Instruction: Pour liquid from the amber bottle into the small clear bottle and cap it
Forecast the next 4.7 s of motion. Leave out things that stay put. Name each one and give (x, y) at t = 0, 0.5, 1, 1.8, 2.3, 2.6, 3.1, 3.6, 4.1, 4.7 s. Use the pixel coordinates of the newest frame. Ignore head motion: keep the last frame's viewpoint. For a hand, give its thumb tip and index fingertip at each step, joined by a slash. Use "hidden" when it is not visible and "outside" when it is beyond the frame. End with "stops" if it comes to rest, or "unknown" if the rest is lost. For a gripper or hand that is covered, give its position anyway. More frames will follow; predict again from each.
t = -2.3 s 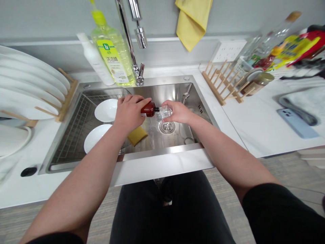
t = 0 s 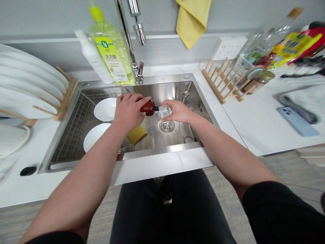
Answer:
amber bottle: (144, 108) (145, 107) (144, 107) (134, 96) (72, 154) outside outside outside outside outside
small clear square bottle: (163, 112) (164, 111) (164, 111) (161, 106) (164, 111) (168, 119) (212, 163) (224, 185) (205, 185) (186, 192)
left hand: (142, 112)/(150, 98) (142, 113)/(150, 98) (143, 113)/(150, 98) (145, 104)/(131, 86) (106, 157)/(76, 134) outside (41, 212)/(14, 193) outside (15, 150)/outside outside
right hand: (162, 121)/(161, 108) (162, 122)/(160, 107) (162, 121)/(160, 107) (160, 116)/(161, 100) (163, 122)/(162, 104) (166, 131)/(168, 109) (209, 186)/(209, 145) (223, 211)/(220, 164) (203, 210)/(202, 164) (181, 219)/(183, 167)

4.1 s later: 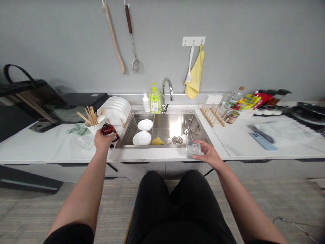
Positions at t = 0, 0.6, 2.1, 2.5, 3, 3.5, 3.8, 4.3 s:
small clear square bottle: (194, 150) (186, 151) (190, 180) (194, 188) (195, 191) (196, 193) (198, 192) (194, 186)
white pump cap: hidden (95, 148) (185, 169) (192, 181) (189, 178) (192, 180) (195, 183) (194, 177)
left hand: (116, 134)/(105, 130) (98, 148)/(92, 147) (189, 175)/(183, 171) (188, 183)/(202, 185) (192, 184)/(185, 177) (191, 186)/(196, 166) (194, 189)/(194, 158) (193, 184)/(187, 157)
right hand: (192, 157)/(194, 143) (184, 157)/(186, 144) (181, 187)/(183, 166) (184, 192)/(186, 171) (183, 197)/(186, 173) (185, 198)/(187, 173) (188, 197)/(189, 172) (189, 195)/(189, 170)

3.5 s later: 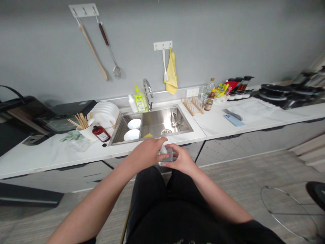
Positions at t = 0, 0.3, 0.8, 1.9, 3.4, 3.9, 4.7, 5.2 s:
small clear square bottle: (167, 157) (167, 155) (166, 153) (172, 163) (203, 116) stops
small clear square bottle: (82, 146) (82, 146) (82, 146) (82, 146) (82, 146) (82, 146) (154, 153) (172, 147)
white pump cap: (164, 149) (165, 149) (166, 147) (171, 154) (205, 113) stops
white pump cap: (75, 144) (75, 144) (75, 144) (75, 144) (75, 144) (75, 144) (153, 147) (171, 142)
left hand: (165, 155)/(168, 140) (167, 156)/(165, 134) (167, 154)/(161, 136) (172, 158)/(170, 142) (143, 136)/(143, 135) (88, 144)/(75, 147) (153, 154)/(150, 144) (172, 144)/(175, 141)
right hand: (162, 165)/(164, 148) (164, 163)/(166, 148) (164, 162)/(166, 146) (173, 169)/(167, 150) (179, 127)/(182, 132) (160, 133)/(165, 138) (153, 156)/(151, 138) (169, 154)/(169, 139)

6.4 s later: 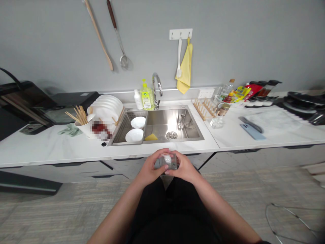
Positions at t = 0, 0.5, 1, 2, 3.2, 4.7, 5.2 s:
amber bottle: (102, 131) (102, 131) (102, 131) (102, 131) (102, 131) hidden (148, 116)
small clear square bottle: (168, 163) (169, 164) (170, 159) (170, 152) (177, 148) (183, 144) (173, 119)
white pump cap: (168, 159) (165, 157) (160, 149) (154, 145) (93, 146) hidden (95, 145)
left hand: (170, 165)/(169, 150) (167, 161)/(164, 149) (162, 151)/(158, 143) (155, 146)/(154, 141) (95, 147)/(91, 146) unknown
right hand: (163, 174)/(164, 156) (165, 174)/(167, 156) (165, 167)/(168, 153) (166, 156)/(168, 143) (171, 153)/(175, 143) (179, 149)/(183, 139) (171, 123)/(173, 116)

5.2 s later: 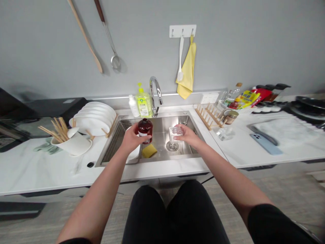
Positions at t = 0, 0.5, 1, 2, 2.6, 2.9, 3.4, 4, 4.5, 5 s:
amber bottle: (145, 130) (156, 124) (157, 127) stops
small clear square bottle: (176, 133) (169, 127) (170, 129) (170, 130) stops
left hand: (150, 136)/(145, 126) (160, 130)/(156, 120) (159, 134)/(156, 123) (157, 133)/(159, 123) (156, 133)/(159, 123) stops
right hand: (173, 139)/(176, 129) (167, 133)/(169, 125) (167, 134)/(168, 127) (166, 136)/(168, 128) stops

